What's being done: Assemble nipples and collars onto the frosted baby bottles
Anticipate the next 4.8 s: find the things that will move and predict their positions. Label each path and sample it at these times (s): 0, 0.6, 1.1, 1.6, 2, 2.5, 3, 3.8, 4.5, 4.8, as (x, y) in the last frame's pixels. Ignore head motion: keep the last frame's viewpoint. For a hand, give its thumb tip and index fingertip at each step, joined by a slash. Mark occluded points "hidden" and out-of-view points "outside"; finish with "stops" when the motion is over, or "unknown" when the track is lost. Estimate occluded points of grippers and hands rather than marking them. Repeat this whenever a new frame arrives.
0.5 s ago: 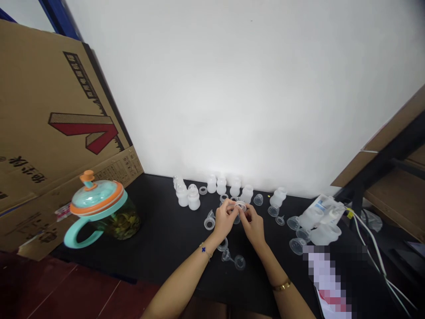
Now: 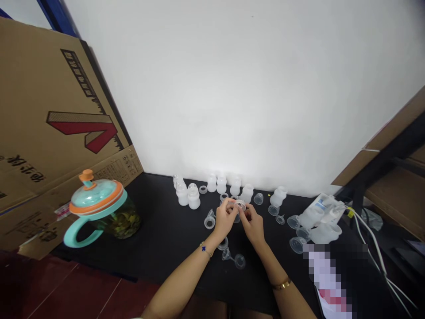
clear nipple with translucent collar: (240, 205) (240, 204) (247, 203) (247, 208) (248, 210) stops
left hand: (238, 204)/(236, 206) (240, 205)/(239, 202) (242, 206)/(241, 200) (246, 208)/(246, 204) (248, 211)/(247, 207) (249, 214)/(247, 207) stops
right hand: (239, 209)/(240, 207) (245, 205)/(242, 201) (253, 201)/(250, 210) (247, 204)/(244, 207) (247, 204)/(244, 208) (247, 204)/(244, 208) (248, 203)/(245, 210) (247, 204)/(244, 209) stops

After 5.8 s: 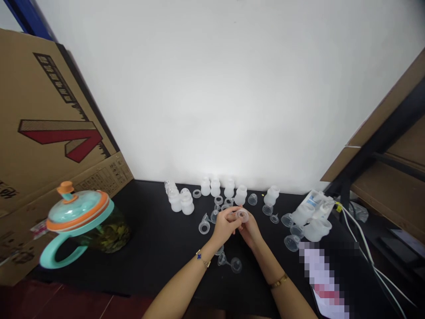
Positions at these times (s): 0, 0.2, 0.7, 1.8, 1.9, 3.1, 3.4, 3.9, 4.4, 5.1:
clear nipple with translucent collar: (242, 215) (242, 216) (243, 215) (243, 216) (243, 216) (232, 207) stops
left hand: (245, 218)/(243, 211) (245, 218)/(245, 211) (245, 218)/(246, 209) (245, 217)/(245, 209) (245, 217)/(245, 209) (234, 209)/(234, 200) (233, 209)/(235, 199) (235, 209)/(234, 199) (235, 208)/(237, 207) (235, 208)/(235, 206)

